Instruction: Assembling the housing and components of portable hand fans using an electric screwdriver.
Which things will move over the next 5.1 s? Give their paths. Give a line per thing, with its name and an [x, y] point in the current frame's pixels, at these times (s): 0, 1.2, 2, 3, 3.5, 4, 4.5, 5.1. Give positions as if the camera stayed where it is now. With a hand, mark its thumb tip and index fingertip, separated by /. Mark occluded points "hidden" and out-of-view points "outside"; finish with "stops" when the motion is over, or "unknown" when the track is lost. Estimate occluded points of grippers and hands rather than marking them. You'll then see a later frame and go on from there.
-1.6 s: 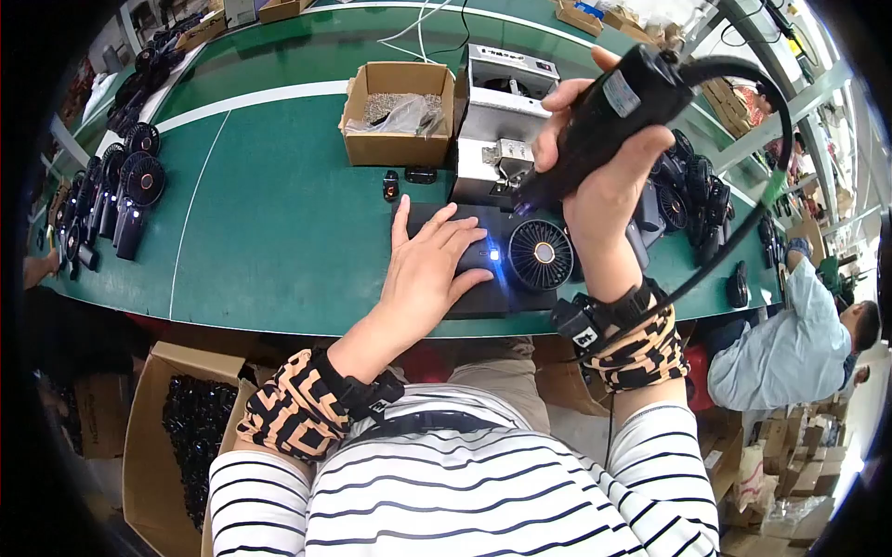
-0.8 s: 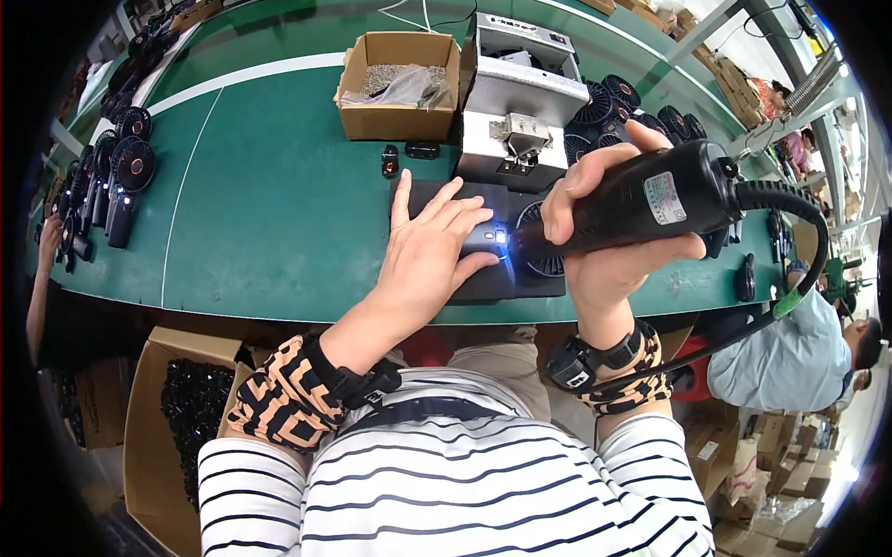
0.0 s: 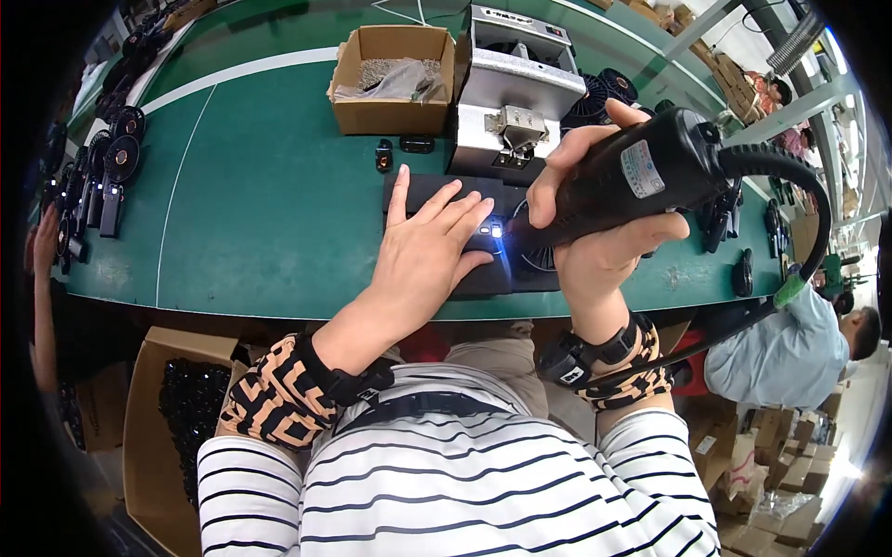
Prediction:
black electric screwdriver: [623, 177] [707, 166] outside stops
dark blue hand fan: [505, 233] [449, 179] [125, 177] [119, 190] stops
left hand: [483, 258]/[488, 203] [447, 222]/[437, 203] [135, 199]/[116, 195] [627, 450]/[647, 409] [670, 492]/[678, 466] [682, 532]/[682, 518] [686, 543]/[679, 532] outside/[666, 552]
right hand: [701, 245]/[598, 94] [782, 189]/[694, 80] [554, 222]/[544, 214] [547, 223]/[538, 215] [543, 221]/[534, 213] [537, 220]/[527, 213] stops

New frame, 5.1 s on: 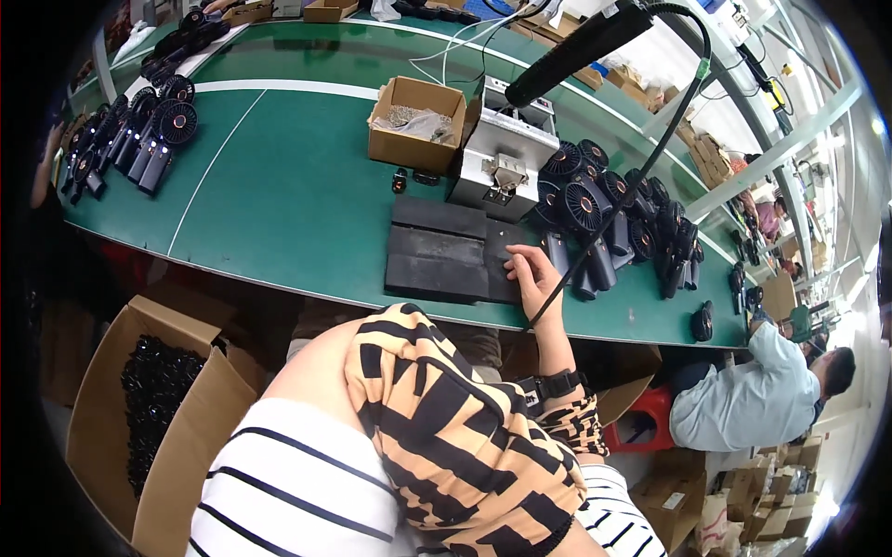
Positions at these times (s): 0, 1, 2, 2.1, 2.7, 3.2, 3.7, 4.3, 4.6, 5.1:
dark blue hand fan: [592, 235] [590, 231] [557, 217] [544, 223] [531, 241] [503, 240] [508, 260] [580, 245] [704, 274] [737, 332]
left hand: [660, 529]/[644, 531] [443, 196]/[506, 224] [508, 265]/[506, 252] [519, 272]/[519, 253] [478, 279]/[493, 229] [455, 273]/[452, 236] [461, 282]/[465, 248] [479, 233]/[490, 221] [460, 245]/[471, 231] [452, 251]/[463, 237]
right hand: [515, 257]/[507, 250] [586, 251]/[602, 231] [553, 240]/[535, 214] [535, 245]/[519, 219] [527, 249]/[514, 228] [549, 254]/[538, 232] [529, 267]/[533, 241] [598, 265]/[583, 253] [692, 313]/[680, 303] [727, 357]/[721, 352]

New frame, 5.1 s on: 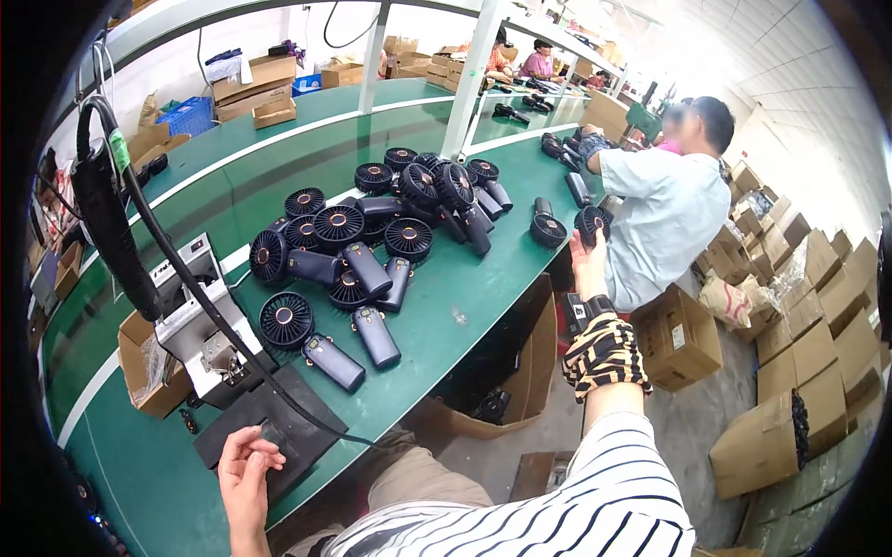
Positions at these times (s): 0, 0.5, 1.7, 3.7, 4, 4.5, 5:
black electric screwdriver: [111, 230] [111, 230] [111, 230] [111, 230] [111, 230] [125, 218] [155, 294]
dark blue hand fan: [585, 207] [568, 211] [563, 218] stops
dark blue hand fan: [353, 246] [353, 246] [353, 246] [357, 266] [259, 360] [266, 444] [274, 429]
left hand: [258, 451]/[254, 428] [256, 456]/[250, 434] [272, 463]/[267, 440] [291, 444]/[287, 423] [270, 400]/[262, 367] [269, 474]/[250, 437] [286, 456]/[256, 420]
right hand: [600, 226]/[590, 226] [581, 220]/[576, 226] [537, 231]/[552, 232] [350, 311]/[368, 260] [286, 414]/[272, 350] [109, 273]/[135, 148] [126, 258]/[143, 237]

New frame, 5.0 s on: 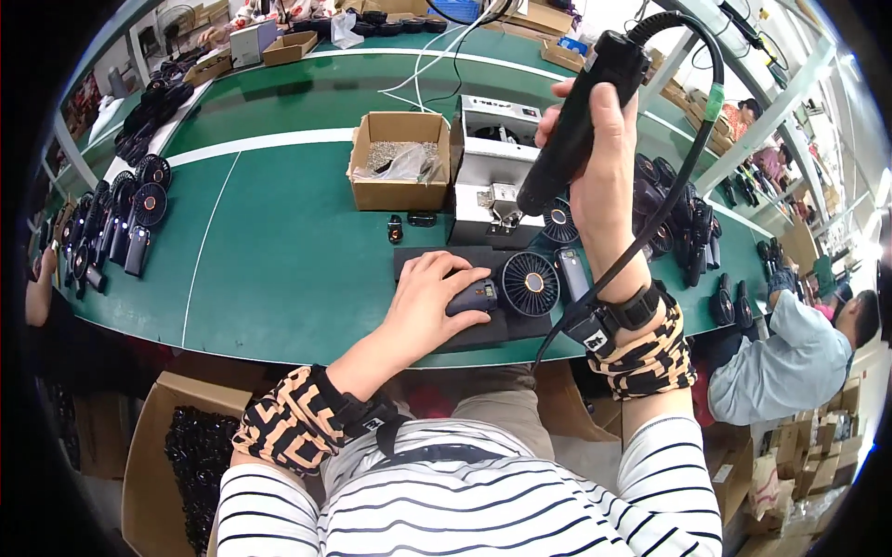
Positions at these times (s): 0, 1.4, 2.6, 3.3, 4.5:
black electric screwdriver: [583, 123] [562, 135] [571, 214] [564, 134] [584, 250]
right hand: [602, 84]/[584, 79] [620, 123]/[564, 70] [638, 234]/[545, 157] [621, 130]/[562, 70] [653, 287]/[554, 179]

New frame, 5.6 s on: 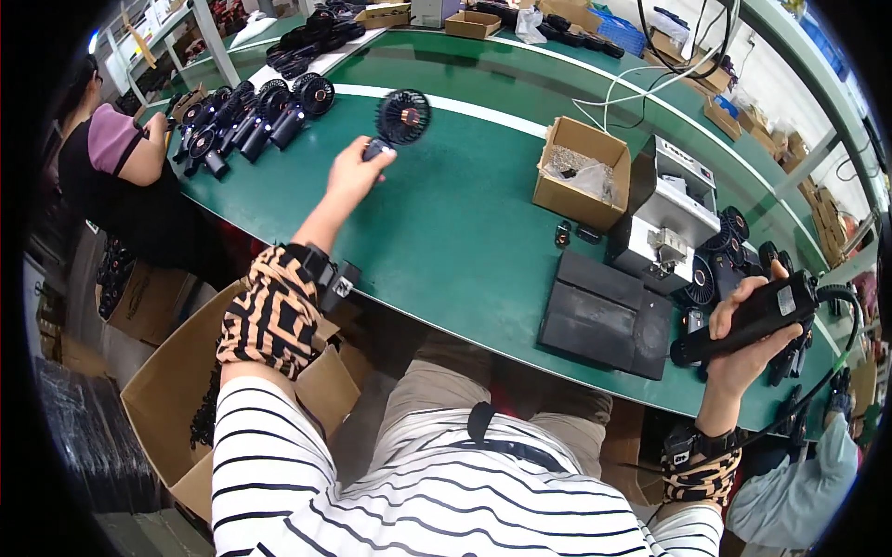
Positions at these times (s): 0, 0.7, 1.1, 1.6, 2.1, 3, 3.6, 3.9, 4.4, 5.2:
black electric screwdriver: [748, 317] [799, 312] [797, 331] [799, 296] [742, 206] [731, 257] [756, 235] [741, 209] [754, 277] [736, 295]
dark blue hand fan: [390, 134] [322, 138] stops
dark blue hand fan: hidden [703, 307] [687, 304] [639, 324] stops
left hand: [393, 156]/[380, 155] [614, 312]/[631, 298] [674, 378]/[690, 346] [581, 347]/[589, 344] [600, 332]/[619, 306] [612, 330]/[624, 296] stops
right hand: [807, 333]/[772, 256] [838, 324]/[813, 259] [832, 348]/[810, 280] [840, 305]/[810, 236] [786, 209]/[748, 151] [776, 284]/[733, 197] [800, 260]/[762, 173] [784, 224]/[747, 149] [799, 314]/[753, 205] [777, 333]/[737, 232]

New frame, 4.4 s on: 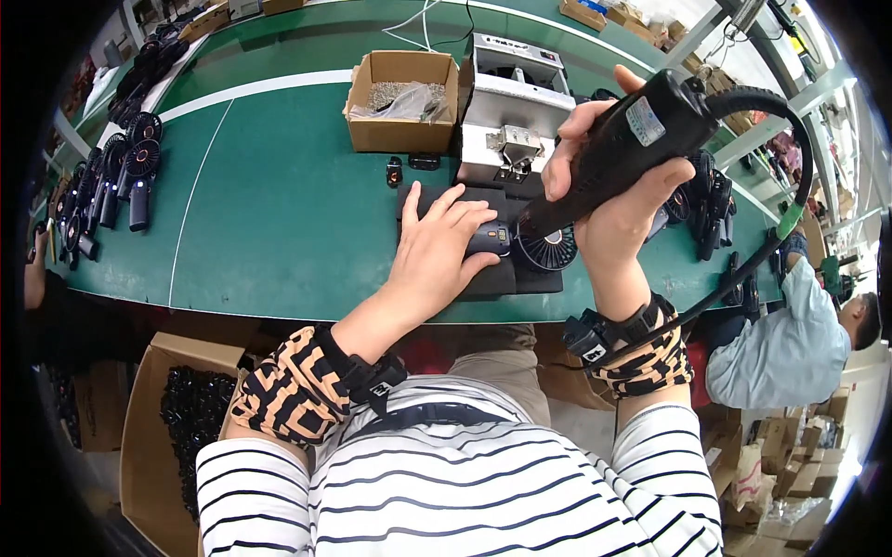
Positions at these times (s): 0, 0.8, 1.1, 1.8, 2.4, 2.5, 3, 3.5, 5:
black electric screwdriver: [627, 148] [610, 177] [622, 175] [635, 182] [639, 175] [630, 179] [623, 199] [673, 177] [713, 212]
dark blue hand fan: [510, 240] [510, 240] [510, 242] [511, 240] [512, 237] [512, 239] [510, 238] [504, 233] [153, 161]
left hand: [488, 257]/[488, 216] [490, 262]/[491, 217] [500, 272]/[502, 236] [500, 268]/[493, 257] [485, 257]/[486, 213] [486, 257]/[488, 212] [487, 259]/[489, 209] [483, 254]/[491, 201] [155, 138]/[140, 121]
right hand: [711, 181]/[606, 65] [683, 213]/[594, 104] [707, 219]/[600, 92] [724, 233]/[604, 89] [719, 225]/[622, 90] [710, 227]/[616, 93] [691, 252]/[593, 120] [777, 229]/[676, 81] [770, 228]/[722, 150]

